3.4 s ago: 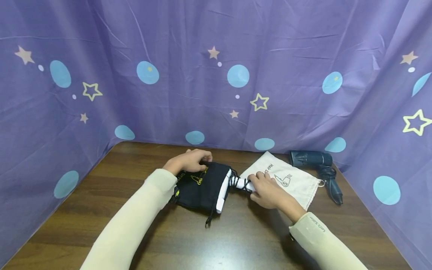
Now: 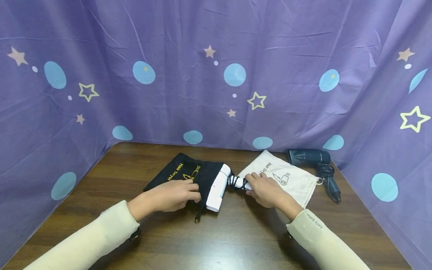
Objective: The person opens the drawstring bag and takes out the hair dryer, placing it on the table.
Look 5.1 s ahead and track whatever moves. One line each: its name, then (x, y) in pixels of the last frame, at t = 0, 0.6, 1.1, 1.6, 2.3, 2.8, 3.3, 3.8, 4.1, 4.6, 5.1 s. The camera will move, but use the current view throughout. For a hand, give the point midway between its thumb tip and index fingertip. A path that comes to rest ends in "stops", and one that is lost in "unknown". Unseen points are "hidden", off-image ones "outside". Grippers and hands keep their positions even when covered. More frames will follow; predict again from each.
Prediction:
black drawstring bag: (185, 178) (185, 178) (187, 176) (189, 169) (189, 183) (189, 183) (186, 183) (185, 184) (184, 185) (180, 188) (175, 192)
white hair dryer: (221, 183) (220, 183) (219, 186) (219, 186) (219, 186) (219, 186) (221, 187) (226, 184) (234, 173) (235, 161) (232, 152)
left hand: (187, 203) (188, 202) (179, 201) (196, 184) (210, 165) (209, 165) (203, 164) (202, 167) (203, 169) (201, 175) (195, 178)
right hand: (242, 187) (242, 186) (242, 186) (242, 186) (242, 186) (242, 186) (245, 187) (250, 185) (259, 179) (260, 171) (254, 164)

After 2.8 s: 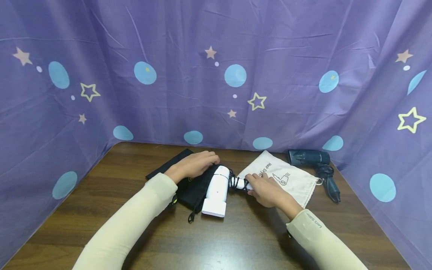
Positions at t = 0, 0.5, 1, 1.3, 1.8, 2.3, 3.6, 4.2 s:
black drawstring bag: (189, 183) (187, 183) (185, 184) (185, 185) (181, 188) (176, 192) stops
white hair dryer: (219, 186) (221, 187) (226, 184) (234, 173) (235, 161) (232, 152) (214, 148) (209, 151)
left hand: (210, 165) (204, 164) (203, 167) (204, 169) (201, 174) (196, 178) (195, 182) (197, 182)
right hand: (243, 186) (245, 187) (251, 185) (259, 179) (261, 171) (254, 164) (227, 163) (220, 164)

